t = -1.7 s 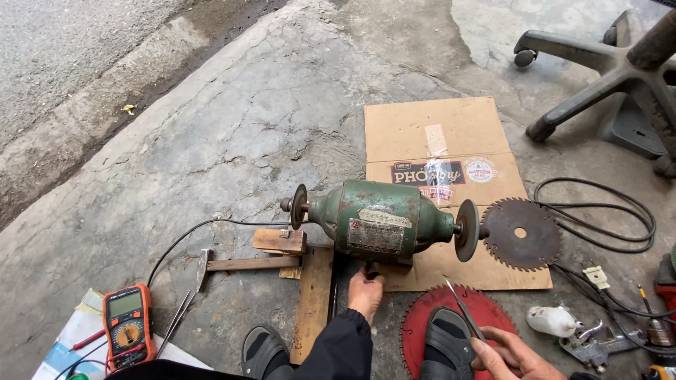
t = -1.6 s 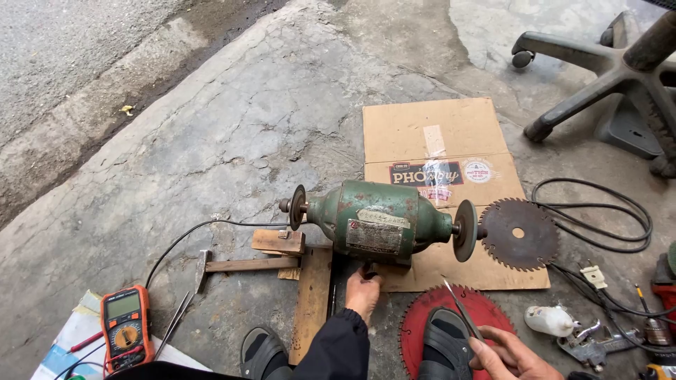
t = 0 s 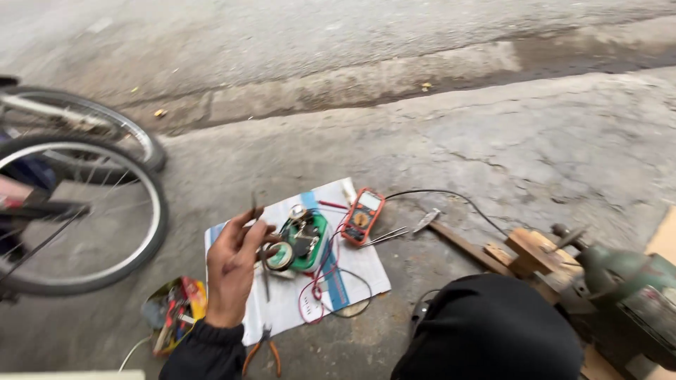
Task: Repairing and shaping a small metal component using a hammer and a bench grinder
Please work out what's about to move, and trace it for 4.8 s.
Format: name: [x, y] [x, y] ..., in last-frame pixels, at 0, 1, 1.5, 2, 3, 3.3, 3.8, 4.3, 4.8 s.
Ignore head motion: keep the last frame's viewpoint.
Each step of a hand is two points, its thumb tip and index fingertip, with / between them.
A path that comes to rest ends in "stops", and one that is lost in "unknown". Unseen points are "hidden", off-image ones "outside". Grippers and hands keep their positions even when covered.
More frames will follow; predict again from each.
wooden-handled hammer: [456, 240] [456, 240] [456, 240] [456, 240] [448, 226] [454, 244] [473, 260] [477, 272] [468, 253]
thin metal tweezers: [260, 248] hidden hidden hidden hidden hidden hidden hidden [417, 239]
flat steel chisel bar: hidden outside outside [410, 256] [420, 240] [420, 240] [427, 238] stops
left hand: [262, 225]/[263, 211] outside outside [404, 271]/[395, 269] [401, 249]/[398, 252] [412, 255]/[405, 248] [411, 241]/[407, 241] [422, 251]/[417, 242] [421, 246]/[415, 219]

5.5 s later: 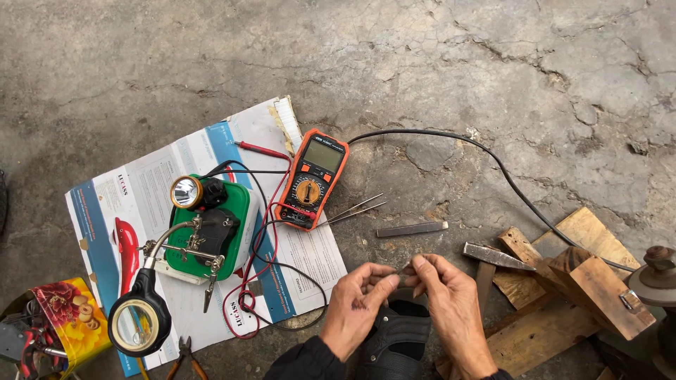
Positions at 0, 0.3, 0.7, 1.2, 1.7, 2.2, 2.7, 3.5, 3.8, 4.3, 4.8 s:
wooden-handled hammer: [483, 284] [483, 284] [480, 277] [417, 251] [412, 250] [411, 248] [417, 250] [411, 252] [410, 253] [422, 240] [449, 242]
thin metal tweezers: [397, 278] [384, 248] [387, 246] [386, 245] [387, 244] [388, 246] [388, 245] [388, 247] [388, 248] [386, 246] [384, 253]
left hand: [397, 280]/[397, 278] [386, 253]/[386, 251] [387, 251]/[390, 241] [388, 251]/[390, 239] [389, 251]/[391, 239] [390, 252]/[391, 238] [390, 252]/[391, 239] [390, 253]/[391, 238] [391, 253]/[392, 239] [386, 254]/[390, 242] [379, 262]/[387, 246]
right hand: [416, 259]/[407, 271] [478, 289]/[501, 292] [464, 282]/[478, 280] [413, 264]/[424, 233] [409, 264]/[418, 232] [411, 261]/[417, 232] [415, 264]/[424, 232] [409, 264]/[415, 234] [409, 265]/[414, 234] [420, 253]/[428, 226] [439, 249]/[449, 231]

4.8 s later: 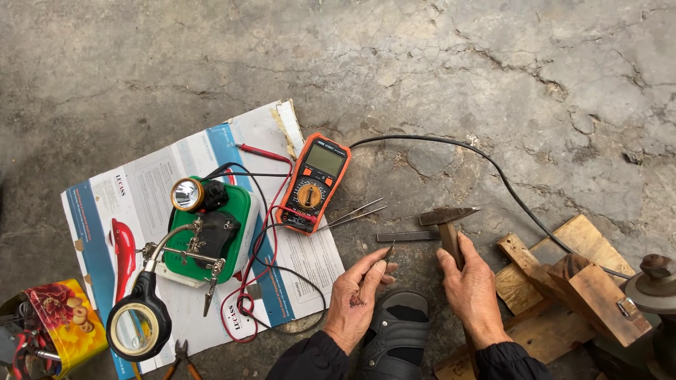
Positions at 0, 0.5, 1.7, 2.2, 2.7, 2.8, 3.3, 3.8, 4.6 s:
wooden-handled hammer: [452, 246] [453, 246] [423, 256] [418, 257] [422, 256] [421, 257] [418, 257] [444, 204] [454, 209]
thin metal tweezers: [387, 256] [389, 251] [393, 250] [394, 252] [395, 250] [394, 251] [393, 252] [384, 275] [381, 269]
left hand: [382, 265]/[390, 250] [391, 257]/[396, 249] [395, 257]/[395, 243] [396, 256]/[395, 243] [395, 257]/[396, 243] [395, 257]/[396, 244] [395, 257]/[395, 243] [373, 237]/[379, 235] [345, 254]/[353, 253]
right hand: [441, 252]/[450, 235] [442, 251]/[450, 232] [419, 271]/[426, 242] [415, 272]/[421, 244] [416, 273]/[426, 243] [415, 271]/[422, 243] [414, 271]/[422, 245] [454, 244]/[452, 225] [425, 287]/[418, 278]

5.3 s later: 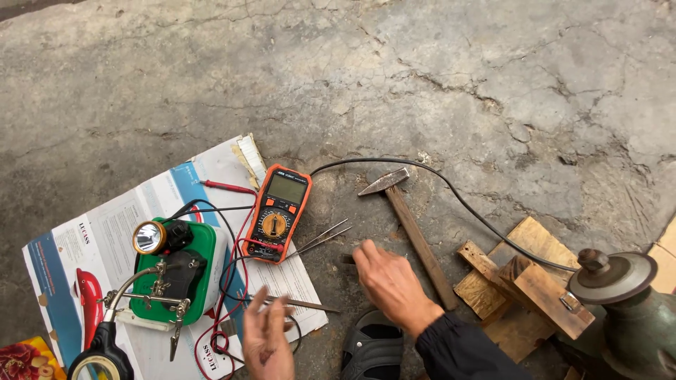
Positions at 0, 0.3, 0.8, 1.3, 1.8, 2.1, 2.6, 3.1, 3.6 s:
flat steel chisel bar: [364, 256] [409, 306] hidden hidden hidden hidden hidden outside outside
left hand: [280, 302]/[269, 288] [377, 303]/[396, 284] unknown
right hand: [368, 265]/[363, 263] [412, 320]/[426, 309] unknown

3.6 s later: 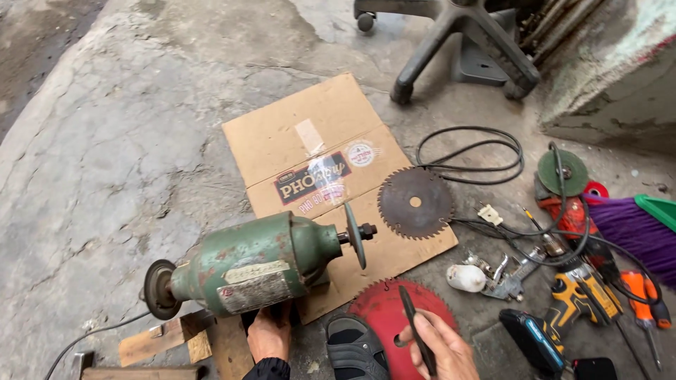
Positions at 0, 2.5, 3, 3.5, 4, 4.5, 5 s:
flat steel chisel bar: [416, 328] hidden hidden hidden [441, 344] [411, 323] [417, 324]
left hand: [288, 311]/[275, 316] [301, 356]/[331, 373] outside/[332, 371] outside/[383, 365] [413, 334]/[407, 309] [410, 317]/[414, 303] [409, 332]/[413, 312]

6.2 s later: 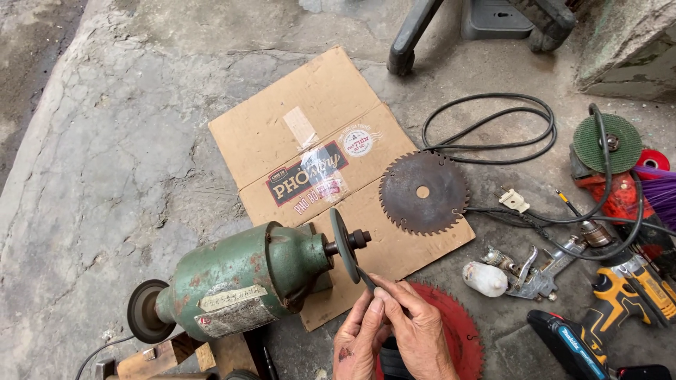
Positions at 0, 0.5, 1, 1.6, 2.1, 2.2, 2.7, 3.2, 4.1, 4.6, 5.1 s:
flat steel chisel bar: [373, 288] [372, 288] [372, 288] [374, 291] [372, 289] [372, 289] [372, 291] [372, 292] [410, 331] [404, 328] [376, 294]
left hand: [380, 301]/[378, 280] [378, 303]/[376, 281] [378, 305]/[377, 281] [381, 307]/[379, 285] [380, 306]/[376, 281] [379, 308]/[376, 281] [378, 308]/[375, 283] [379, 311]/[375, 285] [403, 320]/[403, 294] [396, 315]/[395, 289] [382, 306]/[372, 280]
right hand: [382, 295]/[370, 277] [380, 296]/[370, 278] [379, 297]/[369, 279] [382, 298]/[371, 281] [380, 296]/[369, 280] [379, 297]/[368, 280] [378, 298]/[368, 282] [380, 300]/[369, 283] [419, 321]/[398, 302] [410, 318]/[390, 297] [380, 294]/[371, 273]

